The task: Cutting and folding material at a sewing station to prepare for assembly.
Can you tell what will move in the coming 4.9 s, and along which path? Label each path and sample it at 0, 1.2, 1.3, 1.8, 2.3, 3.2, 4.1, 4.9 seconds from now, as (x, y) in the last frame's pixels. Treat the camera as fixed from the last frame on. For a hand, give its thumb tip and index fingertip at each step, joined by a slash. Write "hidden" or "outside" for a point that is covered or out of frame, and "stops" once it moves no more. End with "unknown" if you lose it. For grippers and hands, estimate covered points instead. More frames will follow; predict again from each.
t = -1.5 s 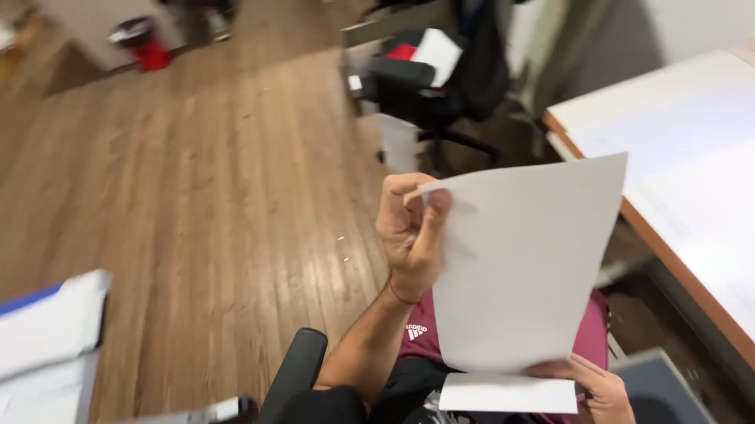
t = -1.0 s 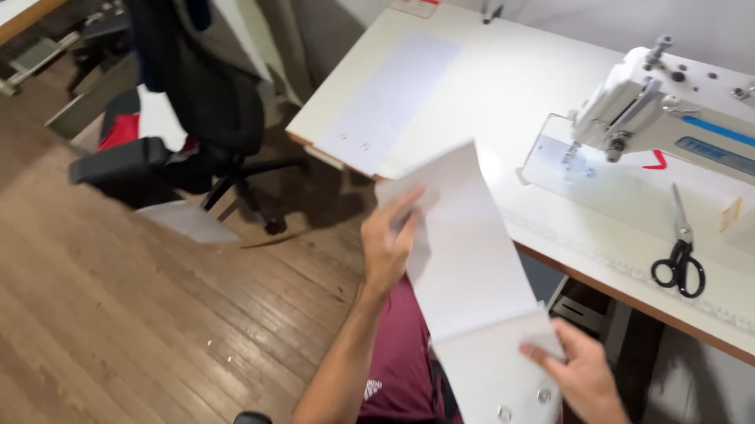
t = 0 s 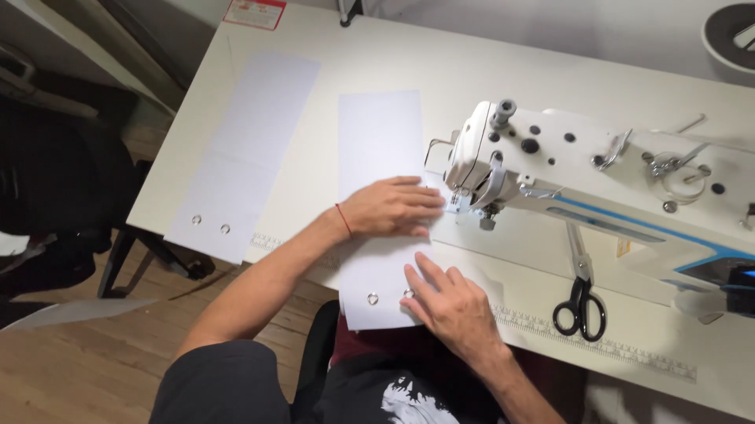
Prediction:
white fabric panel with two eyelets: (383, 210) (380, 207) (381, 209) (382, 201) (381, 204) (379, 201) (398, 191) (406, 184)
left hand: (426, 238)/(446, 214) (398, 219)/(399, 189) (381, 236)/(380, 221) (378, 222)/(382, 208) (377, 221)/(383, 208) (371, 213)/(383, 200) (416, 266)/(434, 224) (418, 260)/(448, 219)
right hand: (402, 299)/(410, 268) (407, 331)/(416, 283) (414, 330)/(421, 291) (413, 319)/(431, 282) (420, 316)/(428, 301) (420, 316)/(420, 309) (428, 307)/(422, 306) (433, 298)/(433, 298)

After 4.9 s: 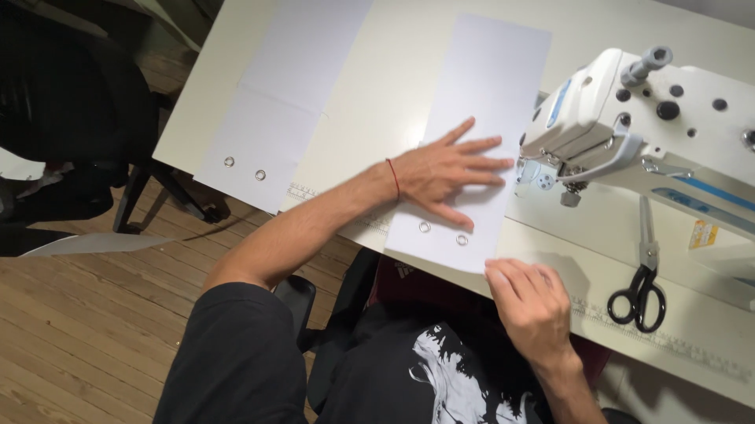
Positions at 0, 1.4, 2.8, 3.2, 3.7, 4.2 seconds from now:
white fabric panel with two eyelets: (470, 144) (478, 137) (474, 135) (478, 137) (479, 136) (482, 130)
left hand: (472, 230)/(506, 187) (479, 226)/(513, 165) (476, 230)/(511, 165) (475, 232)/(510, 168) (474, 231)/(509, 167) (478, 228)/(512, 161)
right hand: (489, 272)/(488, 271) (476, 267)/(480, 262) (730, 302)/(738, 295) (734, 303)/(741, 292) unknown

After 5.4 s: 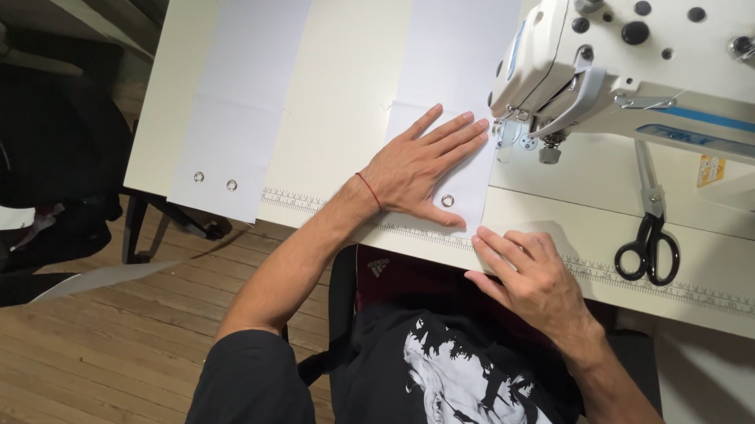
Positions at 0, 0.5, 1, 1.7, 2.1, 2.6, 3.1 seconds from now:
white fabric panel with two eyelets: (446, 104) (449, 102) (451, 95) (450, 82) (452, 74) (455, 64) (455, 54)
left hand: (468, 232)/(490, 137) (469, 231)/(492, 131) (468, 220)/(491, 118) (473, 205)/(494, 102) (474, 198)/(502, 101) (476, 183)/(508, 90) (481, 165)/(505, 100)
right hand: (469, 269)/(473, 242) (464, 270)/(475, 236) (461, 263)/(479, 225) (462, 250)/(485, 208) (465, 242)/(487, 201) (467, 229)/(489, 188) (473, 218)/(493, 176)

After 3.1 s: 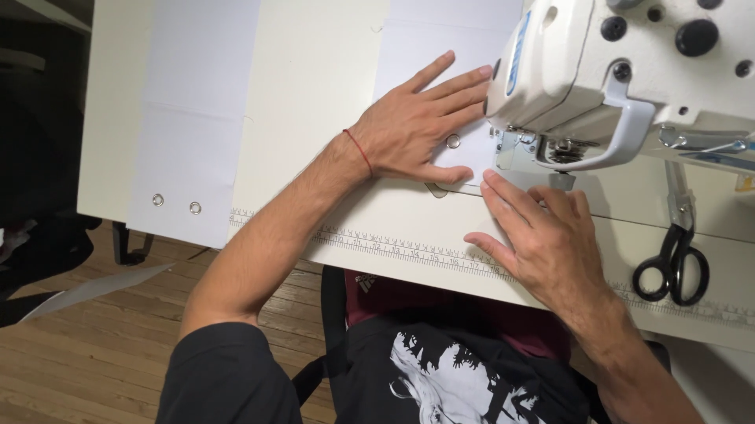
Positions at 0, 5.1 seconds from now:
white fabric panel with two eyelets: (439, 41) outside
black-handled scissors: (678, 230) (462, 234)
left hand: (475, 177)/(502, 95) outside
right hand: (468, 235)/(490, 188) (485, 240)/(462, 254)

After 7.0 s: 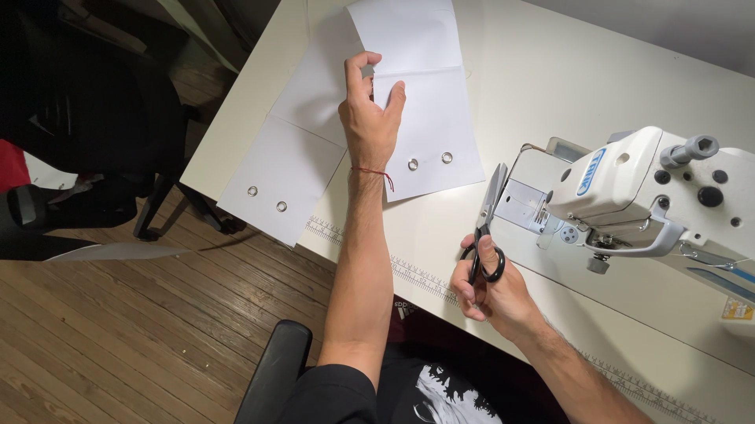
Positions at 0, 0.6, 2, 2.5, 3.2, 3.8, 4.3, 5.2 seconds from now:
white fabric panel with two eyelets: (418, 82) (413, 89) (500, 294) (477, 298) (470, 323) (467, 307) stops
black-handled scissors: (484, 230) (602, 331) (660, 315) stops
left hand: (397, 86)/(377, 70) (373, 87)/(374, 62) (542, 402)/(564, 350) (511, 294)/(527, 241) (504, 332)/(525, 255) (495, 310)/(523, 242) (508, 253)/(502, 247) (512, 247)/(522, 231)
right hand: (488, 233)/(462, 252) (593, 375)/(595, 348) (524, 318)/(533, 300) (494, 384)/(504, 372) (477, 388)/(489, 380) (499, 332)/(518, 304) (521, 256)/(544, 232) (518, 256)/(535, 244)

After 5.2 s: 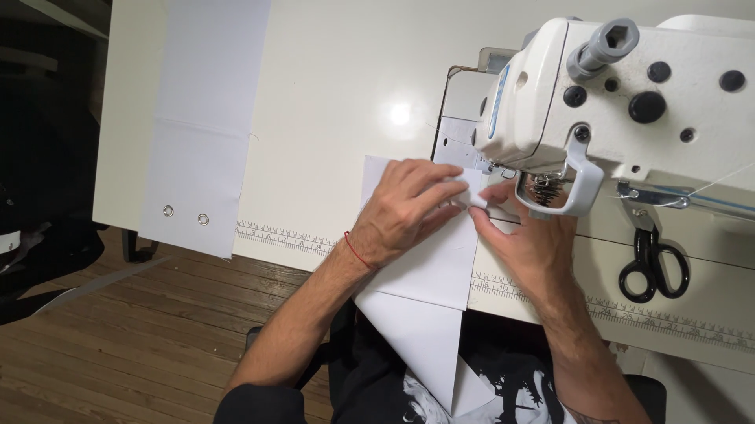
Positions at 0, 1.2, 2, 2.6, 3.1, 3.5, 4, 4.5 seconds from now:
white fabric panel with two eyelets: (422, 283) (427, 285) (428, 283) (324, 276) (294, 178) (339, 144) (331, 154) (342, 175)
black-handled scissors: (645, 233) (645, 233) (645, 233) (645, 233) (645, 233) (645, 233) (644, 234) (618, 337)
left hand: (461, 204)/(466, 184) (397, 209)/(372, 170) (389, 195)/(367, 151) (248, 202)/(230, 184) (265, 315)/(245, 317) (315, 297)/(323, 280) (403, 314)/(403, 274) (385, 308)/(387, 305)
right hand: (474, 209)/(489, 191) (492, 224)/(505, 204) (497, 208)/(506, 208) (399, 248)/(411, 239) (391, 298)/(385, 294) (488, 299)/(472, 279) (643, 279)/(669, 254) (577, 378)/(573, 335)

